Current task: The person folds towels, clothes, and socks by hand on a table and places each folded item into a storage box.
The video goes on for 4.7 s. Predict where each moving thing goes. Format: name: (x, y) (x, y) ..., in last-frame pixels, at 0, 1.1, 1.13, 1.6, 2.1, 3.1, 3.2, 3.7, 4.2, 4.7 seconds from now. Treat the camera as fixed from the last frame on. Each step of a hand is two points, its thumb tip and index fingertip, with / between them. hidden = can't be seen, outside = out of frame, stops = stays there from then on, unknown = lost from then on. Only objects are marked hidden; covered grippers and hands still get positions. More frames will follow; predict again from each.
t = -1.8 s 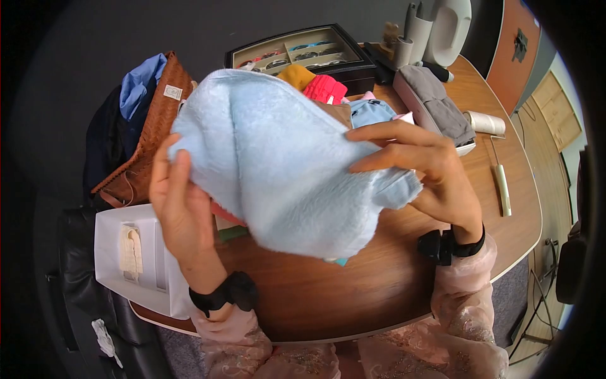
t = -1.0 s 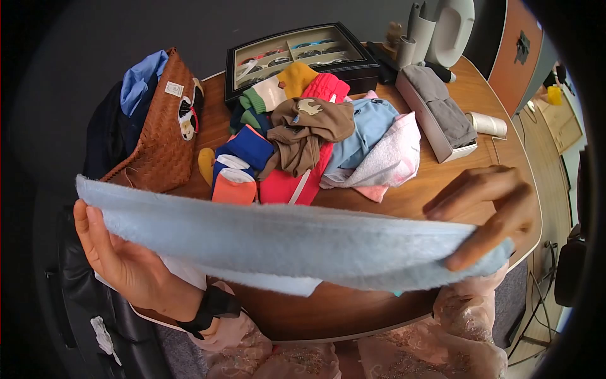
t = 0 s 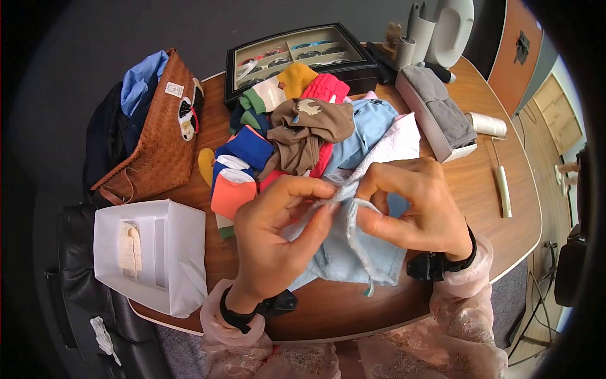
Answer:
light blue towel: (350, 242) (359, 238) (359, 238) (368, 217) (424, 150) (374, 149) (375, 147) (375, 156) (376, 165) (373, 170)
left hand: (327, 208)/(327, 189) (343, 213)/(329, 193) (343, 211)/(328, 190) (361, 221)/(352, 194) (312, 204)/(308, 186) (222, 175)/(212, 163) (217, 175)/(212, 163) (235, 176)/(234, 163) (278, 184)/(275, 175) (273, 164)/(267, 162)
right hand: (357, 216)/(368, 200) (362, 211)/(368, 180) (364, 204)/(370, 176) (382, 178)/(391, 161) (550, 122)/(544, 103) (511, 92)/(503, 85) (513, 91)/(505, 85) (511, 92)/(504, 85) (462, 102)/(467, 101) (464, 106)/(463, 103)

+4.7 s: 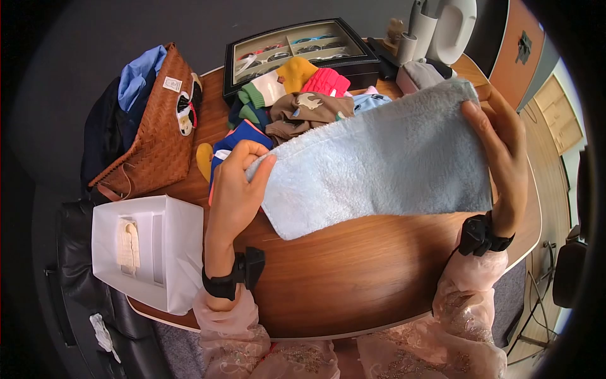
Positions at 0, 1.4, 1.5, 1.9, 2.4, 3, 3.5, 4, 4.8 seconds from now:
light blue towel: (374, 166) (327, 195) (327, 204) (328, 214) (343, 182) (348, 166) (123, 263) (104, 253) (130, 248)
left hand: (272, 159)/(265, 158) (315, 196)/(301, 147) (316, 196)/(303, 153) (336, 223)/(331, 178) (312, 204)/(291, 183) (327, 193)/(319, 144) (177, 202)/(188, 187) (79, 252)/(82, 243) (118, 239)/(116, 230)
right hand: (467, 103)/(466, 100) (335, 220)/(336, 191) (343, 213)/(341, 182) (362, 218)/(358, 183) (373, 184)/(381, 138) (433, 124)/(433, 105) (441, 112)/(437, 98) (432, 117)/(428, 116) (447, 123)/(442, 121)

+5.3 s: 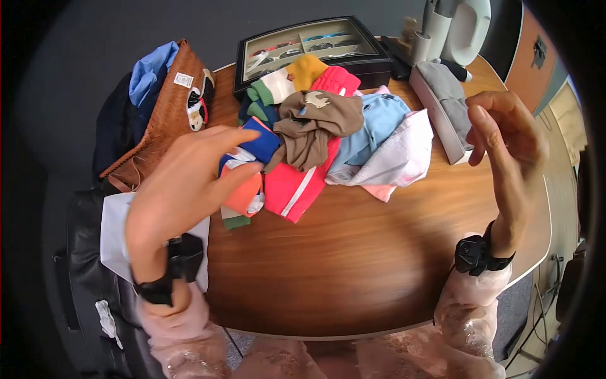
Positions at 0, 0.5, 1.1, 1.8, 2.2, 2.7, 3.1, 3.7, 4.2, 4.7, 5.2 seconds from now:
pink and white striped towel: (398, 156) (404, 150) (293, 156) (216, 202) (214, 203) (209, 201) (239, 199) (408, 158) (343, 182) (340, 189) (333, 188)
left hand: (253, 172)/(251, 141) (359, 172)/(355, 163) (174, 203)/(129, 175) (144, 218)/(101, 195) (132, 222)/(95, 197) (117, 222)/(85, 193) (105, 228)/(79, 195) (118, 221)/(72, 201) (137, 165)/(125, 144) (286, 194)/(285, 198) (326, 241)/(323, 231)
right hand: (475, 110)/(470, 107) (472, 120)/(474, 107) (409, 186)/(416, 122) (379, 177)/(370, 165) (359, 217)/(339, 152) (337, 195)/(317, 144) (415, 118)/(407, 103) (570, 151)/(553, 117) (459, 139)/(461, 124) (387, 183)/(386, 151) (385, 181)/(383, 140)

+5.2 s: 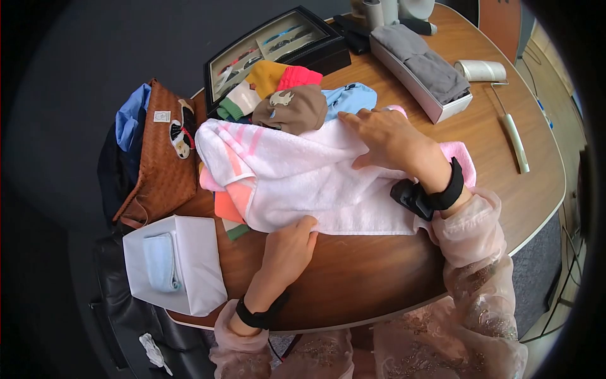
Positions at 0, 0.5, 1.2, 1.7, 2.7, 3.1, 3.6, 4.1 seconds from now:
pink and white striped towel: (312, 180) (315, 189) (270, 157) (272, 130) (297, 212) (333, 166) (259, 220) (245, 230)
left hand: (317, 232)/(312, 223) (255, 237)/(253, 230) (115, 273)/(100, 239) (105, 270)/(88, 242) (257, 230)/(221, 191) (230, 226)/(221, 211) (139, 242)/(138, 226) (87, 264)/(87, 247)
right hand: (362, 160)/(349, 120) (362, 144)/(365, 131) (403, 80)/(342, 23) (500, 42)/(463, 8) (338, 181)/(317, 168) (306, 245)/(268, 233) (312, 191)/(290, 172) (336, 171)/(323, 160)

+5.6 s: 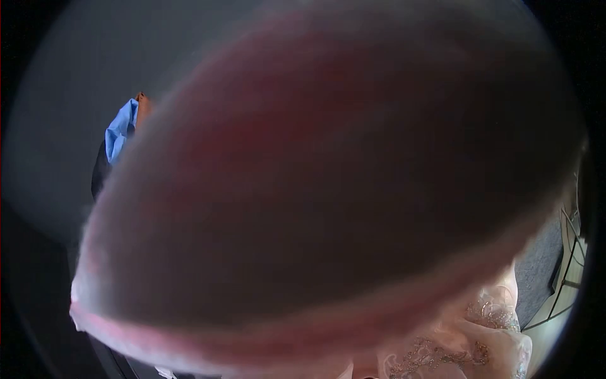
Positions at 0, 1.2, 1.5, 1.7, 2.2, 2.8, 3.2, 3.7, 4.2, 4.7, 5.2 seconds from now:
pink and white striped towel: (322, 199) (282, 224) (290, 235) (292, 240) (343, 193) (219, 191) (221, 182) (306, 100) (285, 59) (278, 240) (288, 254)
left hand: (97, 275)/(95, 256) (243, 199)/(246, 195) (255, 214)/(254, 204) (271, 227)/(267, 207) (255, 220)/(263, 199) (121, 246)/(115, 221) (113, 240)/(110, 218) (75, 122)/(82, 89) (25, 131)/(35, 94) (150, 299)/(152, 289) (171, 298)/(174, 289)
right hand: (461, 76)/(459, 51) (325, 247)/(328, 234) (296, 214)/(305, 188) (305, 223)/(312, 202) (497, 52)/outside unknown

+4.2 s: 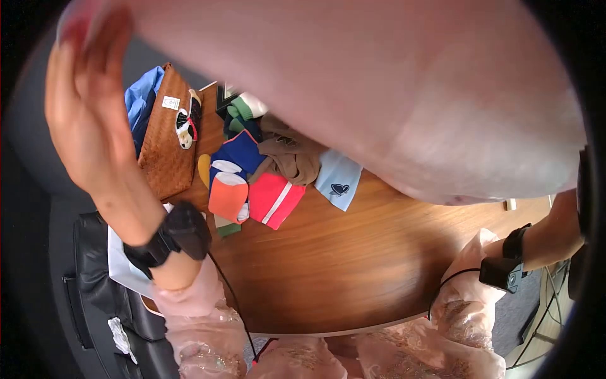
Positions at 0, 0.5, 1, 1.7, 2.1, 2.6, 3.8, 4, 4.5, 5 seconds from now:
pink and white striped towel: (388, 85) (294, 232) (293, 249) (307, 214) (297, 208) (304, 203) (235, 291) (205, 279) (183, 212) (167, 238)
left hand: (66, 51)/(88, 18) (137, 267)/(141, 258) (157, 271)/(163, 262) (259, 276)/(247, 258) (274, 282)/(265, 265) (281, 295)/(264, 275) (156, 328)/(107, 325) (78, 298)/(59, 267) (80, 222)/(59, 199) (62, 284)/(31, 261)

